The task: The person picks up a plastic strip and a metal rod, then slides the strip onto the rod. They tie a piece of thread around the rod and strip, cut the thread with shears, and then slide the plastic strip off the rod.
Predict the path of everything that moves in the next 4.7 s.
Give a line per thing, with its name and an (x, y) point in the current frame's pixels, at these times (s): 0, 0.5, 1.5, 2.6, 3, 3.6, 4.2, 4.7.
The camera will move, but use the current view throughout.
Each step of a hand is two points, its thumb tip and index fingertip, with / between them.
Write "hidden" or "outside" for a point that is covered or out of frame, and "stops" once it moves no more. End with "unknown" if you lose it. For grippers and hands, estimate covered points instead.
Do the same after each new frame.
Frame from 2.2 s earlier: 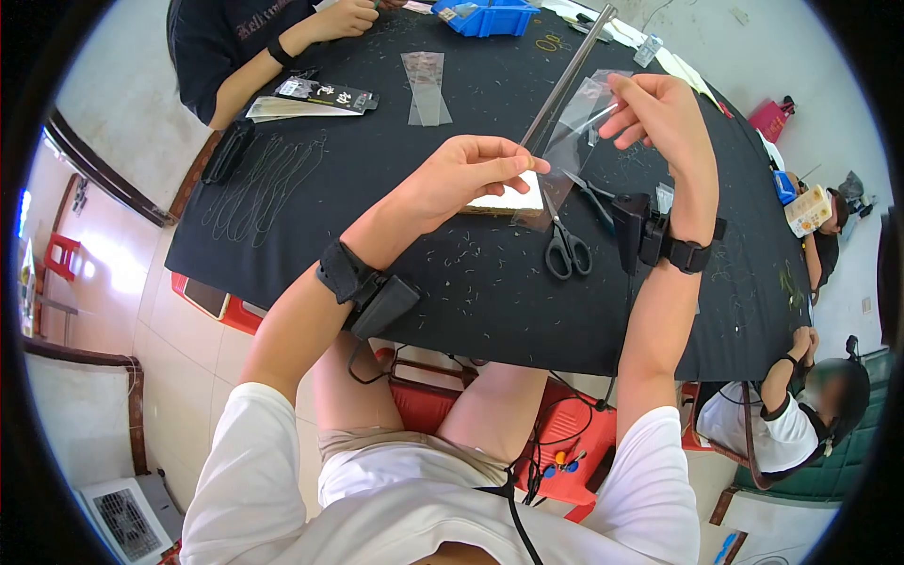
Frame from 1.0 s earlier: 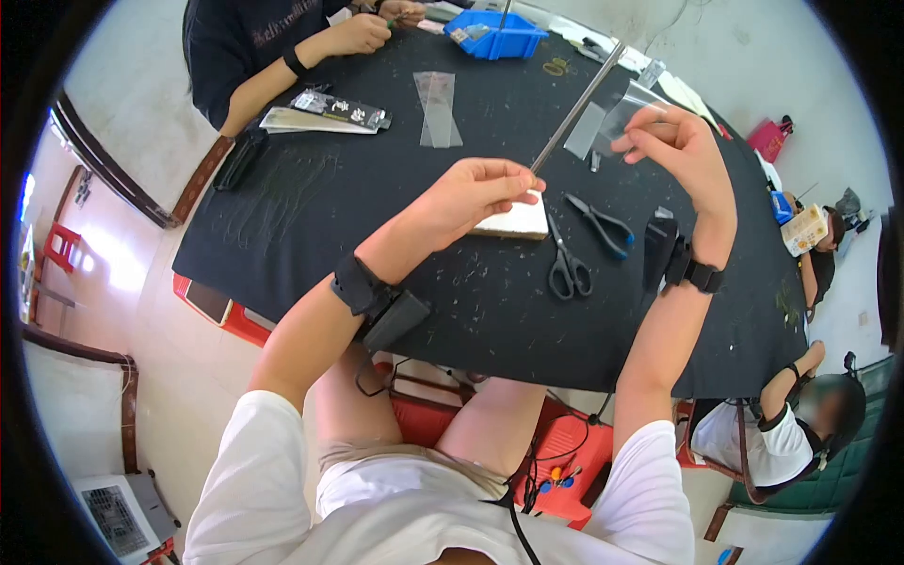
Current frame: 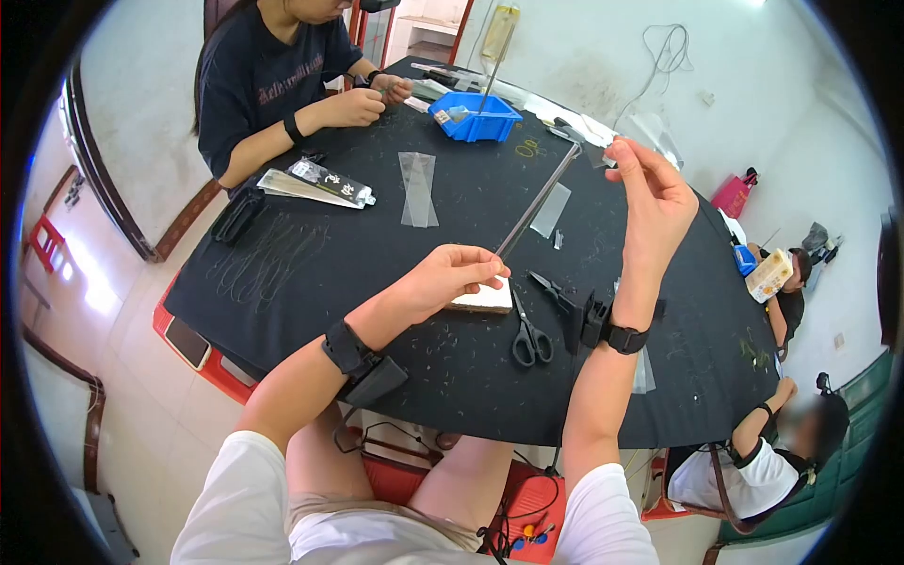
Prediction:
clear plastic sleeve strip: (636, 144) (638, 150) (589, 153) (529, 202) (531, 195) (526, 201) (538, 204) (564, 167)
left hand: (498, 265)/(504, 272) (498, 267)/(504, 272) (498, 266)/(503, 272) (501, 298)/(504, 310) stops
right hand: (622, 146)/(620, 138) (626, 142)/(623, 141) (578, 152)/(583, 153) (547, 192)/(545, 192) (543, 217)/(545, 210) (584, 153)/(586, 149) (578, 151)/(583, 152) (707, 105)/(703, 101)

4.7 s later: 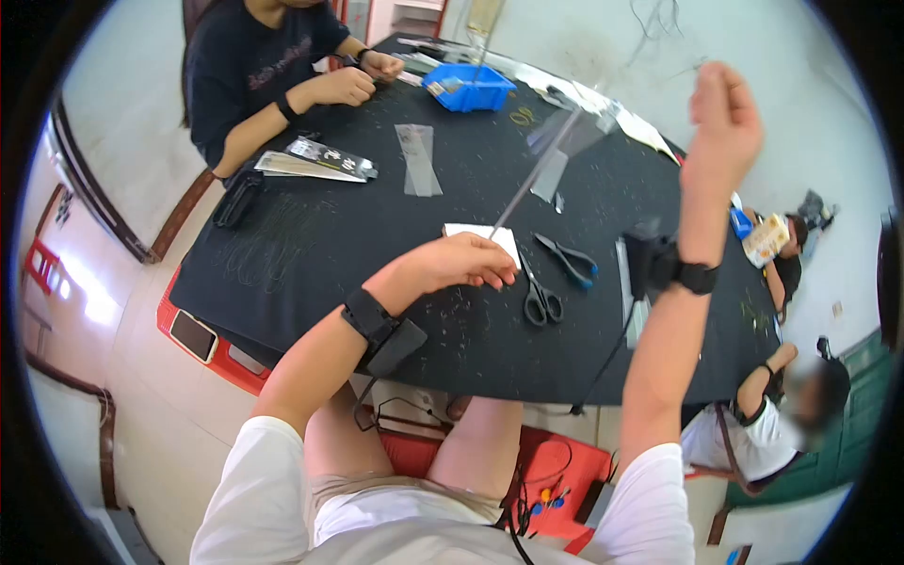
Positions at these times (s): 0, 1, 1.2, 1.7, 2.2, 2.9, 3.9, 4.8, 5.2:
clear plastic sleeve strip: (579, 124) (634, 292) stops
thin thread loop: hidden hidden hidden hidden hidden hidden hidden (380, 160) (549, 266)
left hand: (509, 261)/(513, 272) (510, 257)/(511, 266) (510, 255)/(510, 266) (505, 252)/(509, 263) (509, 258)/(510, 269) (258, 250)/(252, 251) (204, 247)/(198, 243) (377, 151)/(361, 143) (558, 209)/(545, 199)
right hand: (704, 71)/(700, 67) (644, 252)/(645, 255) (642, 255)/(640, 258) (594, 227)/(584, 222) (570, 226)/(562, 221) (571, 228)/(557, 222) (575, 228)/(564, 224) (576, 231)/(565, 232) (567, 257)/(528, 293)

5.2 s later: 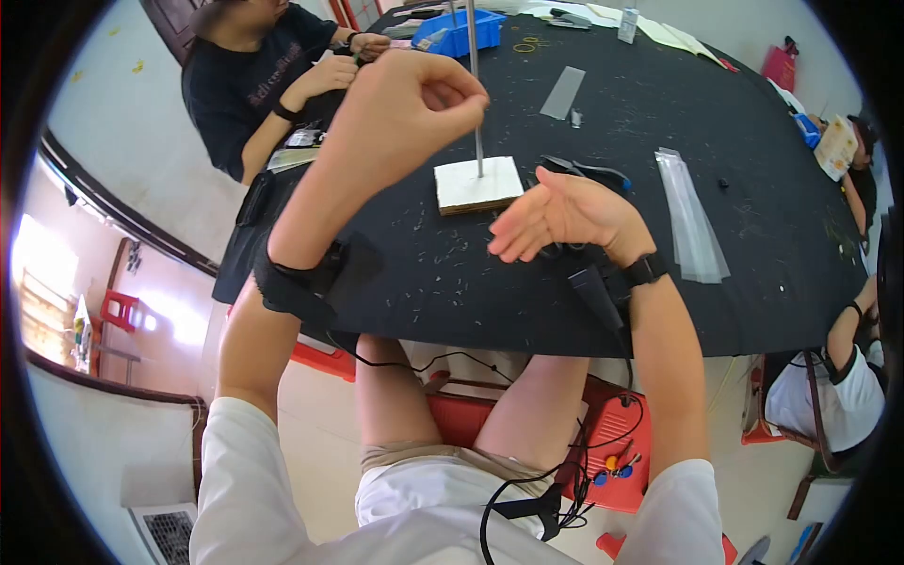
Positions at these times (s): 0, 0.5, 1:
thin thread loop: (497, 177) (536, 173) (532, 199)
left hand: (477, 104)/(468, 99) (514, 197)/(511, 197) (502, 216)/(506, 220)
right hand: (538, 163)/(501, 219) (580, 123)/(553, 119) (570, 133)/(548, 135)

